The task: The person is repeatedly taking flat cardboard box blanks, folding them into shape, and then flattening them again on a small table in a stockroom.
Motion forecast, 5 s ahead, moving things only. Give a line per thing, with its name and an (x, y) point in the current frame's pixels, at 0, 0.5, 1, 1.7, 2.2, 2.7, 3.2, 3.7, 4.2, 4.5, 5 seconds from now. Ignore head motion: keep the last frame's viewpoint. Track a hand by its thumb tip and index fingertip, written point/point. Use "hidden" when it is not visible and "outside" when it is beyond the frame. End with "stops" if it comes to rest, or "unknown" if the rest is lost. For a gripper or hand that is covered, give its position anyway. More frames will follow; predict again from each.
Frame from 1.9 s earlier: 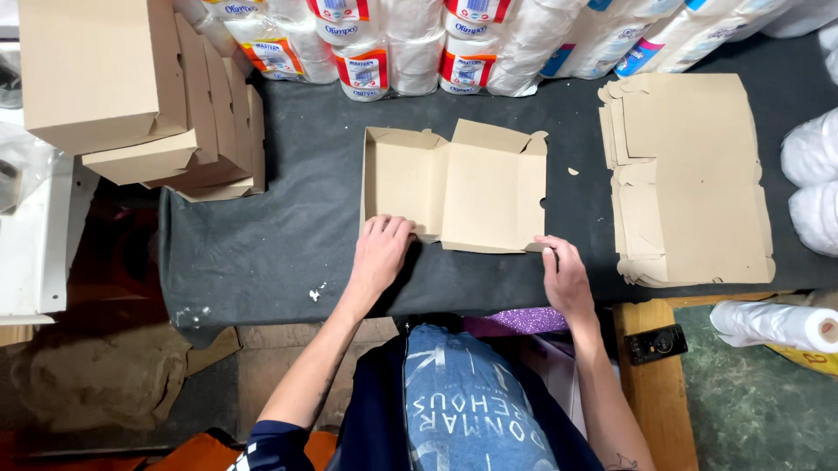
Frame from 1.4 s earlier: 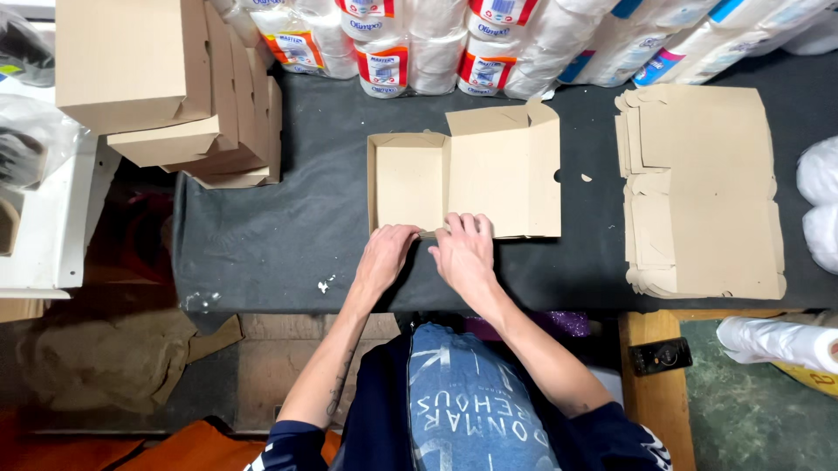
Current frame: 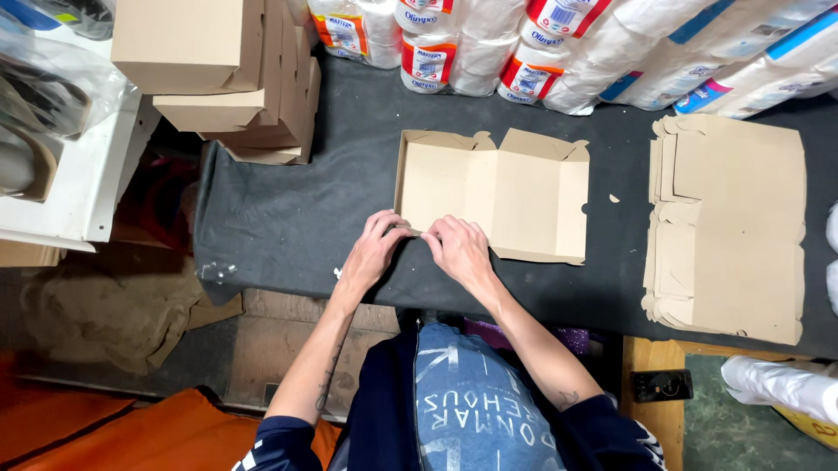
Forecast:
brown cardboard clamshell box: (491, 195) (491, 193) (471, 210) (571, 223) (779, 231) (745, 225) (733, 225) stops
brown cardboard clamshell box: (190, 37) (190, 37) (190, 37) (190, 37) (190, 37) (190, 37) (190, 37) (190, 37) (190, 37) outside (463, 201)
left hand: (403, 238)/(407, 235) (396, 237)/(402, 235) (374, 226)/(389, 221) (477, 171)/(476, 126) (774, 117)/outside (716, 234)/(733, 212) (706, 238)/(719, 216) (624, 268)/(644, 259) (274, 83)/(166, 64) (243, 51)/(101, 10) (437, 250)/(407, 193)
right hand: (426, 237)/(434, 239) (429, 236)/(439, 243) (513, 244)/(492, 238) (652, 314)/(666, 311) (758, 342)/(816, 370) (752, 325)/(809, 336) (741, 323)/(768, 342) (687, 347)/(702, 347) (547, 307)/(554, 307) (509, 307)/(506, 306) (506, 236)/(519, 193)

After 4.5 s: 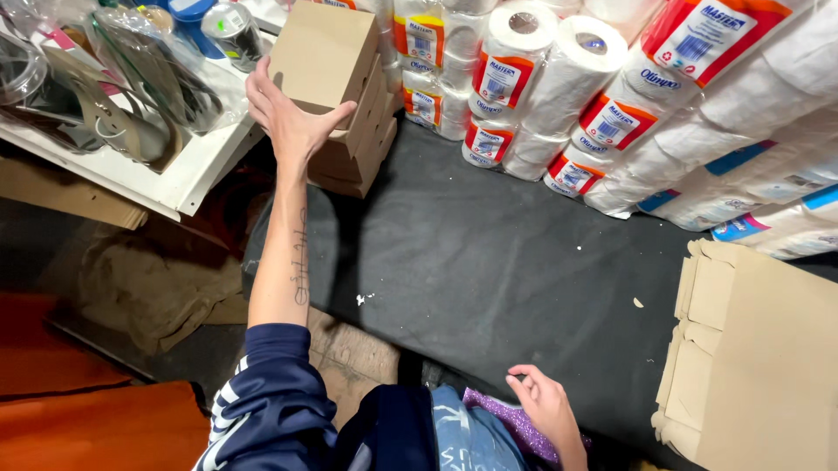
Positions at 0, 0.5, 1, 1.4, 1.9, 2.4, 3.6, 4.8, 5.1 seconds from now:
brown cardboard clamshell box: (321, 59) (488, 268) (496, 294) (484, 296) (485, 284) (474, 243) (475, 248) (513, 269) (513, 270)
left hand: (350, 106)/(267, 61) (455, 298)/(443, 244) (446, 286)/(460, 272) (456, 293)/(461, 273) (419, 271)/(416, 240) (439, 253)/(457, 245) (462, 302)/(469, 301) (433, 292)/(438, 291) (428, 289)/(433, 287)
right hand: (511, 380)/(508, 379) (519, 302)/(542, 270) (531, 316)/(558, 291) (518, 320)/(545, 295) (539, 322)/(564, 310) (531, 295)/(550, 279) (532, 335)/(533, 331) (489, 318)/(492, 304) (456, 300)/(461, 301)

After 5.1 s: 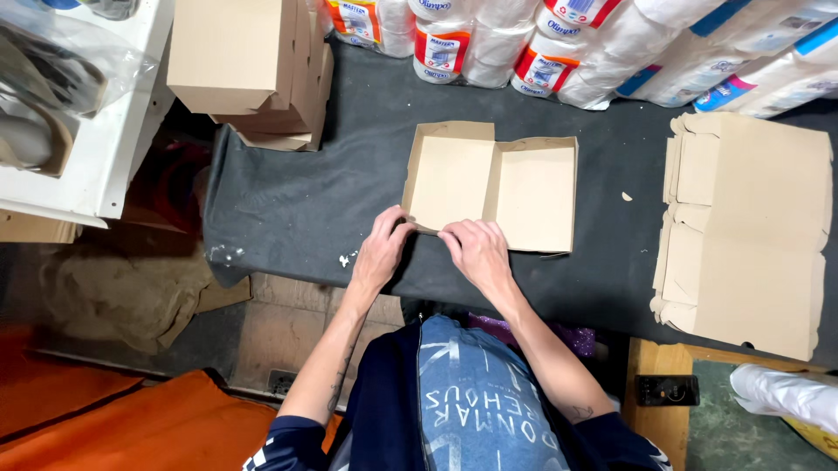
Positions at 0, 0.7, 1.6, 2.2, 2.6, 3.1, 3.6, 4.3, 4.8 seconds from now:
brown cardboard clamshell box: (491, 187) (479, 224) (497, 181) (481, 192) (479, 177) (479, 179) (484, 192) (470, 201) (532, 205)
left hand: (408, 231)/(412, 227) (386, 220)/(407, 205) (495, 251)/(499, 248) (436, 234)/(436, 220) (429, 232)/(430, 232) (419, 231)/(422, 223) (391, 234)/(394, 232) (362, 229)/(374, 214) (407, 148)/(417, 145)
right hand: (440, 235)/(445, 235) (476, 294)/(466, 297) (515, 261)/(519, 258) (567, 273)/(556, 268) (445, 248)/(453, 238) (458, 239)/(463, 240) (415, 230)/(423, 233) (577, 219)/(548, 207) (619, 269)/(623, 275)

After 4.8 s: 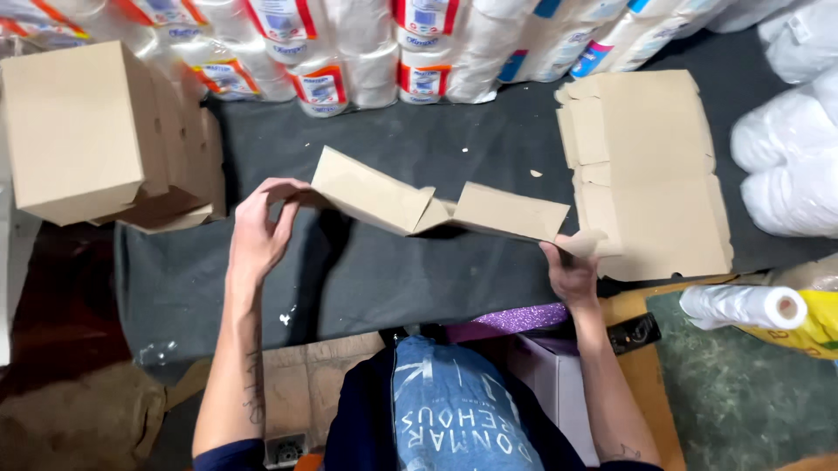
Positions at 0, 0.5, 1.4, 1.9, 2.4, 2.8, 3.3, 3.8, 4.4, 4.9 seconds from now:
brown cardboard clamshell box: (445, 209) (679, 156) (641, 176) stops
brown cardboard clamshell box: (81, 128) (81, 128) (81, 128) (81, 128) (81, 123) (278, 162) (393, 208) (382, 218) stops
left hand: (298, 194)/(307, 189) (620, 15)/outside (610, 204)/(613, 175) (500, 210)/(500, 197) (155, 173)/(10, 162) (272, 244)/(205, 196) (307, 252)/(334, 230) (300, 270)/(293, 258) (409, 274)/(412, 269) (397, 279)/(409, 269)
right hand: (544, 243)/(549, 247) (715, 264)/(715, 274) (688, 255)/(708, 266) (564, 312)/(573, 322) (472, 307)/(507, 309) (388, 251)/(384, 227) (447, 219)/(456, 199) (475, 225)/(473, 212) (452, 276)/(453, 274) (464, 265)/(463, 262)

